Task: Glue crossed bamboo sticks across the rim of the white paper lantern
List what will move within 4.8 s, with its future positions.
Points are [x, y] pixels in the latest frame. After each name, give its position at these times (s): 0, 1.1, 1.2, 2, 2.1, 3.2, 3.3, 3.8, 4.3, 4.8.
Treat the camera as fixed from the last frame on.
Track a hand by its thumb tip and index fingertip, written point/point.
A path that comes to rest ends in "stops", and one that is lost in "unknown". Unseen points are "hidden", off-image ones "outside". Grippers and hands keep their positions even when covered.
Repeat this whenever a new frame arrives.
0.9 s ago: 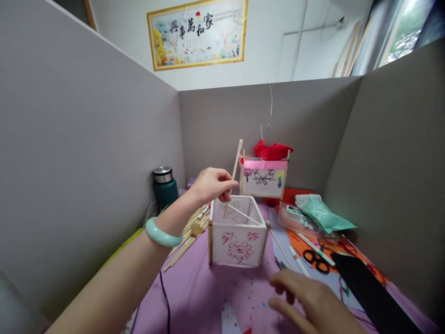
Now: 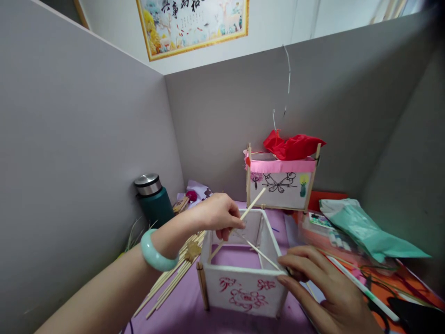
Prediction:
thin bamboo stick: [239, 221] [237, 224] [236, 224] [235, 227] [238, 229] [238, 235] [237, 235] stops
left hand: [243, 225]/[237, 232] [240, 231]/[246, 233] [240, 229]/[250, 228] [239, 231]/[245, 236] [239, 233]/[245, 238] [238, 238]/[255, 224] [239, 240]/[254, 224] [239, 240]/[255, 227] [251, 226]/[253, 223] [250, 225]/[257, 223]
right hand: [286, 278]/[279, 263] [287, 276]/[279, 263] [287, 277]/[279, 265] [287, 278]/[280, 267] [288, 277]/[280, 268] [287, 278]/[280, 272] [288, 279]/[282, 269] [263, 214]/[256, 206] stops

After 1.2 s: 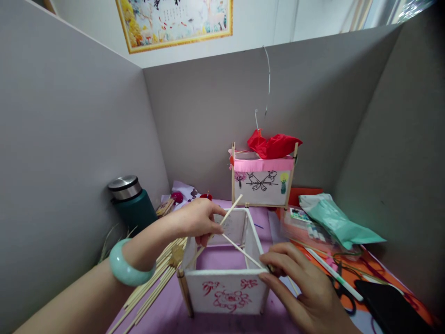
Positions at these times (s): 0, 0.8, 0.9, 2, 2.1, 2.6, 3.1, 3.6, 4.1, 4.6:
thin bamboo stick: [220, 225] [219, 229] [221, 230] [222, 236] [221, 237] [220, 238] [219, 237] [219, 237] [218, 238] [217, 234]
left hand: [223, 231]/[233, 228] [222, 232]/[229, 236] [222, 235]/[228, 238] [222, 240]/[239, 223] [222, 241]/[238, 224] [222, 242]/[239, 226] [235, 226]/[237, 222] [234, 225]/[241, 223] [233, 223]/[238, 226] [207, 212]/[211, 215]
right hand: [268, 275]/[260, 263] [267, 276]/[261, 266] [268, 275]/[261, 267] [268, 277]/[261, 270] [269, 278]/[262, 268] [246, 213]/[240, 205] [246, 213]/[238, 205] [246, 213]/[238, 204] [247, 214]/[239, 204] [252, 208]/[249, 202]

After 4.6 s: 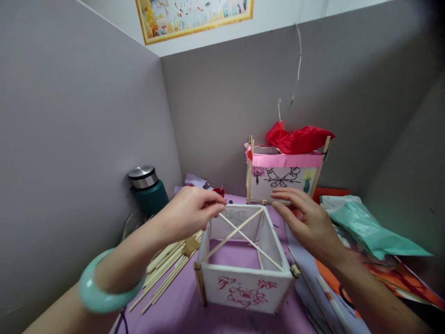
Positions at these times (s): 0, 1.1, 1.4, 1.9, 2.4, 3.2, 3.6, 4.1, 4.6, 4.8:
thin bamboo stick: [236, 230] [218, 250] [237, 230] stops
left hand: [226, 206]/[229, 210] [199, 267]/[200, 267] [201, 274]/[201, 258] [215, 255]/[222, 253] [185, 277]/[192, 268] [199, 299]/[206, 297] [199, 307]/[202, 297] [198, 300]/[201, 294] [201, 305]/[204, 300] [174, 285]/[184, 264]
right hand: [273, 205]/[269, 199] [218, 246]/[225, 254] [242, 211]/[234, 211] [271, 209]/[262, 204] [292, 243]/[280, 241] [285, 316]/[275, 310] [281, 327]/[274, 317] [279, 329]/[276, 323] [282, 329]/[278, 321] [284, 332]/[278, 321]

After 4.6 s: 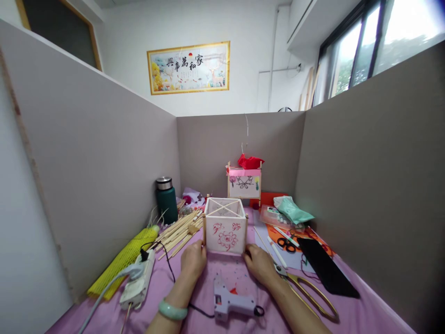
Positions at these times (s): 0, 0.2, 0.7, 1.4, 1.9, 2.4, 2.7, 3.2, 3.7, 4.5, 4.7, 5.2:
left hand: [204, 247]/[205, 248] [191, 232]/[194, 226] [207, 200]/[207, 198] [201, 205]/[203, 201] [203, 245]/[207, 247] [199, 243]/[202, 244] [200, 243]/[203, 245] [205, 246]/[208, 249] [203, 250]/[206, 251] [203, 249]/[207, 247] stops

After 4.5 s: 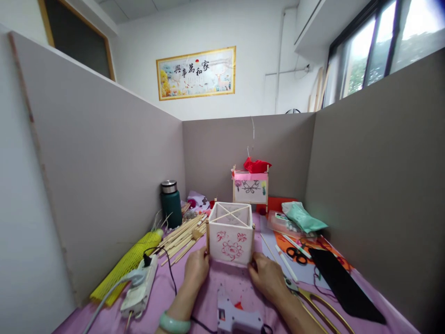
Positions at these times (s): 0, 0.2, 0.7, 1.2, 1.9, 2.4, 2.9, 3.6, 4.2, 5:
left hand: [207, 256]/[211, 254] [208, 255]/[212, 252] [210, 255]/[212, 255] [210, 257]/[212, 258] [207, 258]/[211, 257] [210, 259]/[211, 258] [210, 250]/[210, 252] [210, 251]/[210, 252] [211, 247]/[212, 246] [209, 247]/[212, 245]
right hand: [253, 263]/[253, 265] [252, 263]/[252, 265] [254, 261]/[253, 263] [255, 261]/[253, 263] [254, 266]/[254, 268] [254, 266]/[254, 268] [253, 256]/[255, 262] [252, 255]/[255, 262] [253, 253]/[254, 255] [253, 254]/[253, 258]

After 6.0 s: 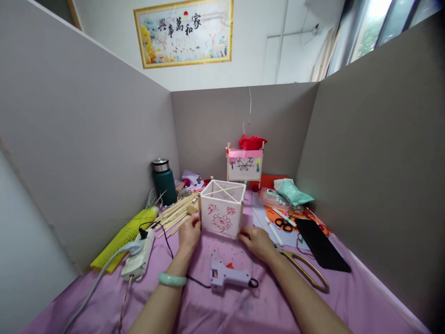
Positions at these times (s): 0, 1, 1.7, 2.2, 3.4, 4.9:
right hand: [240, 235]/[239, 238] [245, 231]/[245, 234] [247, 230]/[247, 232] [246, 230]/[246, 232] stops

